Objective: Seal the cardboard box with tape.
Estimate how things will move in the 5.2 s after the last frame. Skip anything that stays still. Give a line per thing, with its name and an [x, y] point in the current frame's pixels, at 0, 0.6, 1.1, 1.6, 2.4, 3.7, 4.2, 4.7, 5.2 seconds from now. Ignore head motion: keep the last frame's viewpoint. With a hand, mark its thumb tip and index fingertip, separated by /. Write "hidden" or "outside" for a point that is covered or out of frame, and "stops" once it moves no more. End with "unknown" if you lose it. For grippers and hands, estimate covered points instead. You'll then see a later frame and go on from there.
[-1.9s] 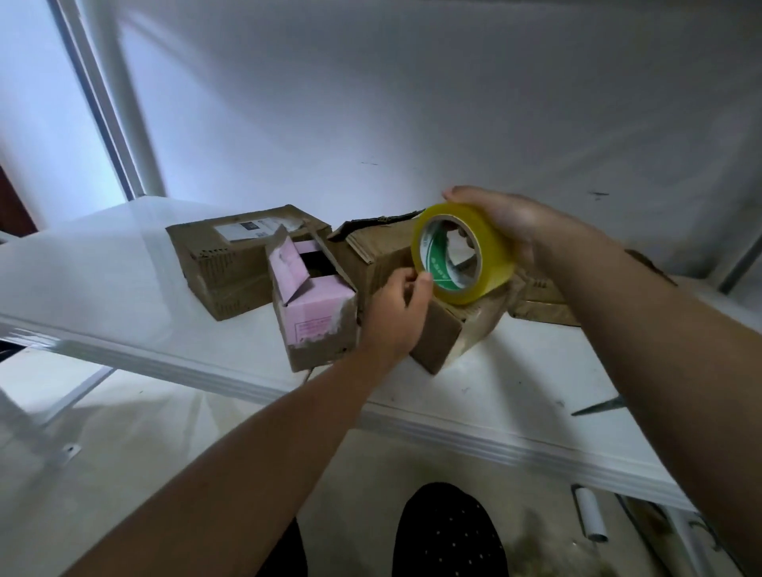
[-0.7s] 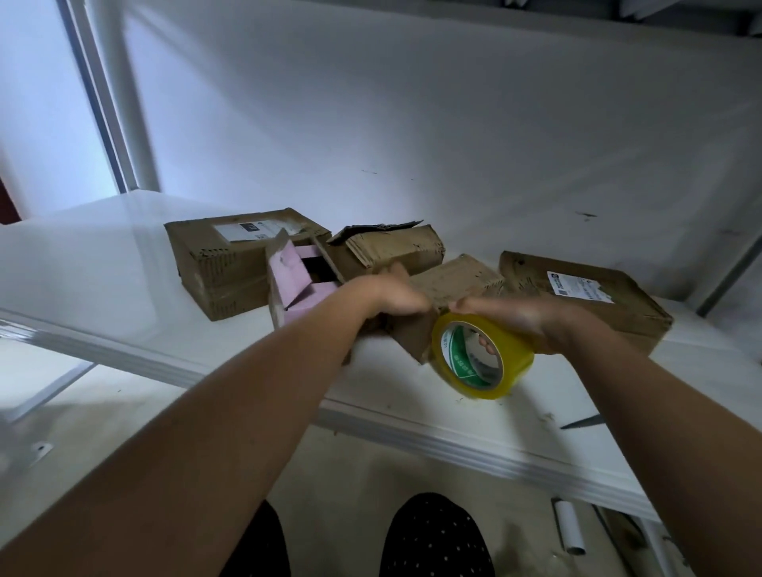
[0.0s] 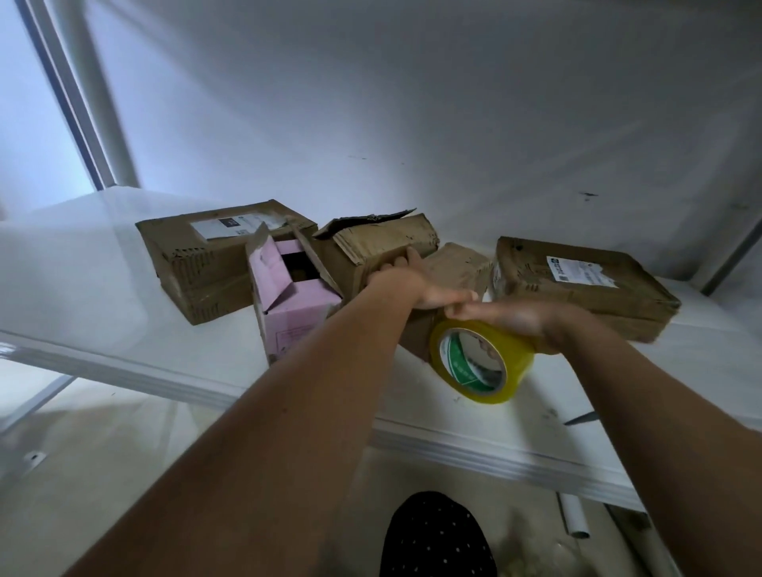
yellow tape roll: [480, 359] [520, 350] [529, 346] [533, 336] [544, 332] [547, 335] [553, 337] [552, 335] [545, 333]
small brown cardboard box: [443, 295] [439, 313] stops
black-handled scissors: [588, 416] [588, 416] [588, 416] [588, 416] [588, 416] [584, 398] [557, 399] [551, 411] [532, 382]
left hand: [471, 294]/[410, 245] [471, 301]/[427, 254] [486, 288]/[472, 261] [493, 265]/[468, 256] [524, 306]/[467, 266] [522, 303]/[465, 266] [524, 305]/[465, 268] [523, 303]/[465, 267] [522, 297]/[464, 268]
right hand: [449, 312]/[452, 324] [507, 286]/[515, 313] [518, 287]/[519, 306] [524, 280]/[517, 301] [542, 280]/[538, 295] [585, 399]/[565, 383] [562, 402]/[557, 385] [552, 399]/[529, 383] [523, 407]/[519, 345]

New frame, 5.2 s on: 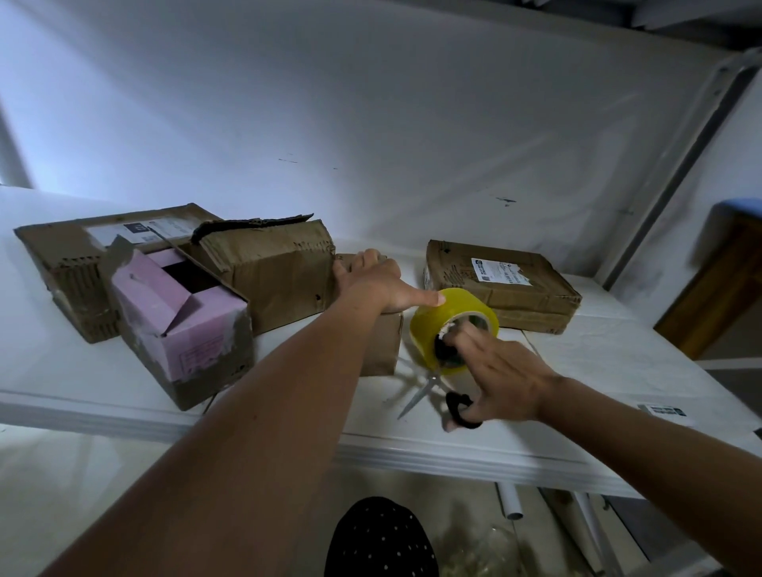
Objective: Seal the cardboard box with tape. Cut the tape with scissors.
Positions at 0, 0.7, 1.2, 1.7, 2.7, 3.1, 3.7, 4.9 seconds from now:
yellow tape roll: [454, 331] [452, 333] [455, 332] [452, 330] [446, 330] [446, 330] [446, 330] [531, 329]
black-handled scissors: [437, 379] [462, 331] [451, 377] [428, 346] [424, 337] [420, 337] [528, 249] [627, 392]
left hand: [443, 297]/[393, 271] [445, 301]/[394, 271] [447, 304]/[391, 273] [447, 302]/[391, 270] [442, 276]/[395, 263] [408, 278]/[394, 281] [405, 308]/[403, 267] [411, 333]/[404, 264]
right hand: [446, 403]/[443, 343] [488, 324]/[450, 380] [475, 356]/[452, 441] [439, 322]/[428, 400] [424, 315]/[410, 381] [429, 321]/[411, 388] [547, 231]/[491, 291] [539, 336]/[555, 314]

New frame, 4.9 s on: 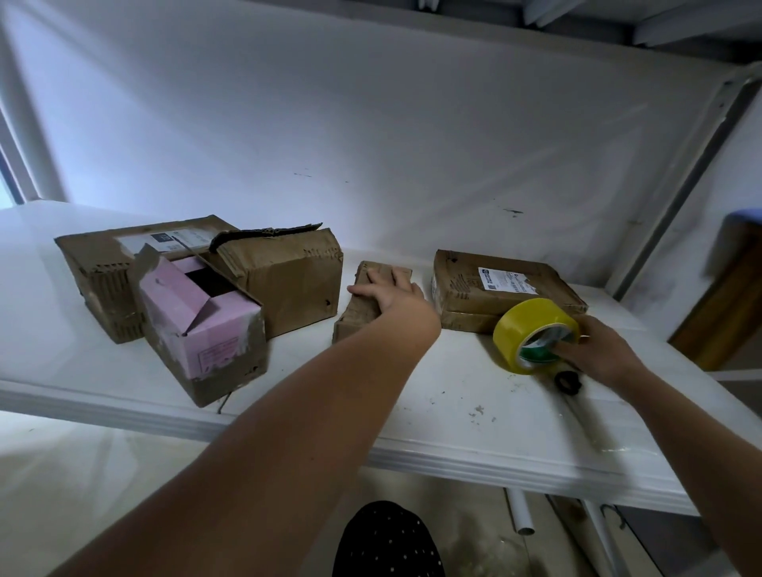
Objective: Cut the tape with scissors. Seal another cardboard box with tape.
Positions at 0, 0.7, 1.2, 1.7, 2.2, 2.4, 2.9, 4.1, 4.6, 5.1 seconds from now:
yellow tape roll: [536, 337] [498, 337] [495, 337] [491, 335] [482, 333] [485, 333] [493, 333] [484, 333] [482, 335] [491, 333]
left hand: [417, 339]/[411, 273] [487, 327]/[467, 300] [491, 325]/[484, 316] [496, 330]/[464, 311] [486, 332]/[459, 327] [490, 333]/[463, 333] [490, 320]/[474, 327] [487, 330]/[469, 324] [465, 331]/[457, 323] [490, 329]/[474, 312]
right hand: [544, 344]/[560, 323] [483, 355]/[502, 287] [466, 356]/[492, 281] [478, 344]/[503, 279] [465, 345]/[494, 278] [465, 345]/[496, 278] [472, 346]/[510, 283] [461, 350]/[493, 291] [459, 360]/[487, 288] [465, 354]/[496, 293]

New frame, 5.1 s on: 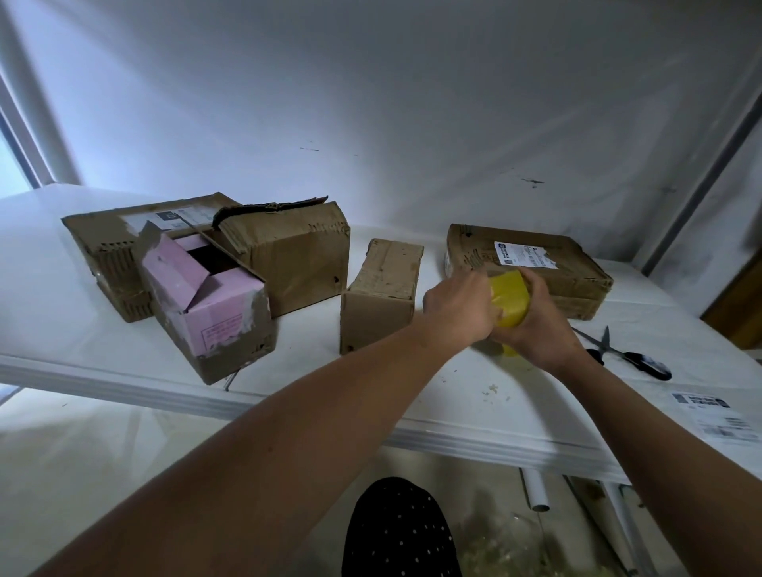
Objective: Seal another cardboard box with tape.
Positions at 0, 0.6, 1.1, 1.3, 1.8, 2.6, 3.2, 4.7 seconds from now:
yellow tape roll: [506, 309] [504, 308] [488, 326] [460, 330] [468, 320] [464, 312] [462, 306] [441, 325]
small brown cardboard box: [381, 297] [381, 297] [381, 297] [381, 297] [401, 263] [378, 298] [372, 292] [361, 305]
left hand: [505, 305]/[489, 287] [511, 314]/[508, 308] [484, 278]/[497, 261] [481, 271]/[485, 252] [402, 282]/[388, 190] [384, 236]/[382, 254] [317, 262]/[332, 269] [398, 238]/[385, 263]
right hand: [479, 331]/[513, 267] [483, 325]/[511, 262] [463, 307]/[479, 261] [454, 299]/[452, 271] [486, 271]/[477, 270] [442, 253]/[455, 259] [448, 259]/[458, 251] [434, 269]/[415, 284]

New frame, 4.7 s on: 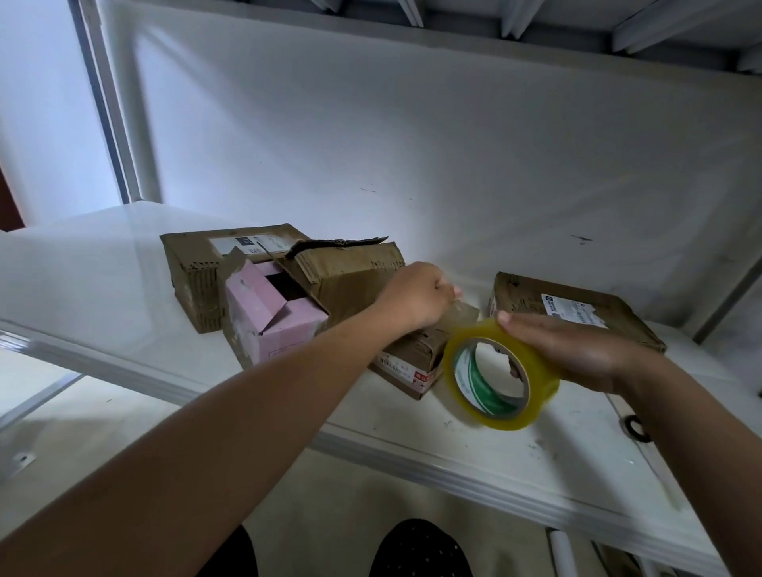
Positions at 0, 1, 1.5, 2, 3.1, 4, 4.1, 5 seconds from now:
yellow tape roll: [500, 374] [492, 399] [493, 401] [490, 400] [430, 280] [470, 334] [470, 366] [434, 299]
small brown cardboard box: [423, 345] [423, 339] [428, 341] [425, 340] [448, 350] [436, 347] [439, 339] [446, 337]
left hand: [460, 285]/[444, 307] [400, 294]/[387, 298] [431, 305]/[433, 280] [399, 301]/[389, 288] [440, 367]/[401, 286] [438, 356]/[393, 287] [435, 354]/[389, 288] [439, 386]/[390, 277]
right hand: [500, 320]/[474, 330] [441, 326]/[456, 347] [442, 330]/[451, 353] [436, 330]/[442, 355] [431, 240]/[410, 273] [441, 273]/[437, 316] [444, 301]/[445, 331] [422, 245]/[413, 280]

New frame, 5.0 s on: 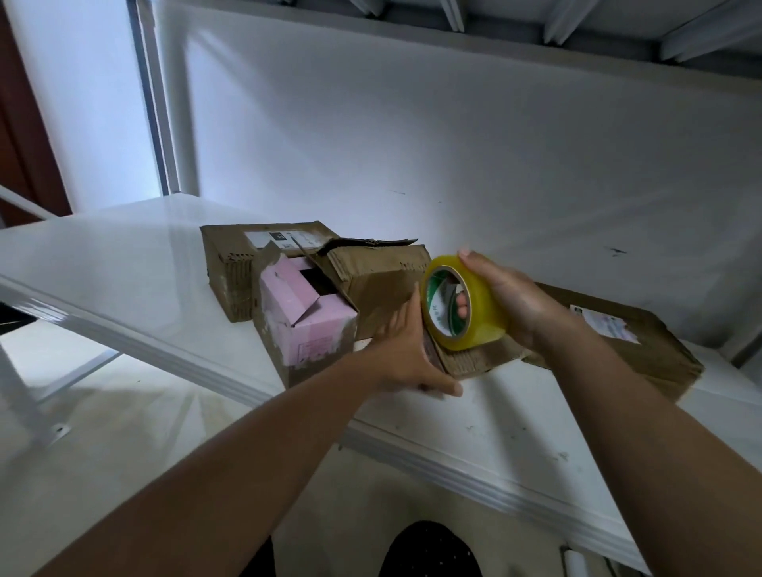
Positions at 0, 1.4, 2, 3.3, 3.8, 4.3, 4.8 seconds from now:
yellow tape roll: [464, 302] [506, 333] [464, 283] [497, 291] [494, 303] [509, 339] [511, 407]
small brown cardboard box: [474, 341] [449, 331] [465, 330] [483, 344] [500, 342] [471, 337] [472, 332]
left hand: [463, 389]/[419, 279] [465, 328]/[412, 319] [481, 363]/[416, 280] [463, 318]/[409, 284] [482, 372]/[456, 288] [472, 368]/[441, 297] [473, 353]/[411, 303]
right hand: [455, 248]/[444, 282] [486, 289]/[478, 313] [453, 237]/[448, 261] [505, 238]/[492, 265] [489, 259]/[480, 278] [466, 288]/[479, 310] [458, 358]/[475, 371]

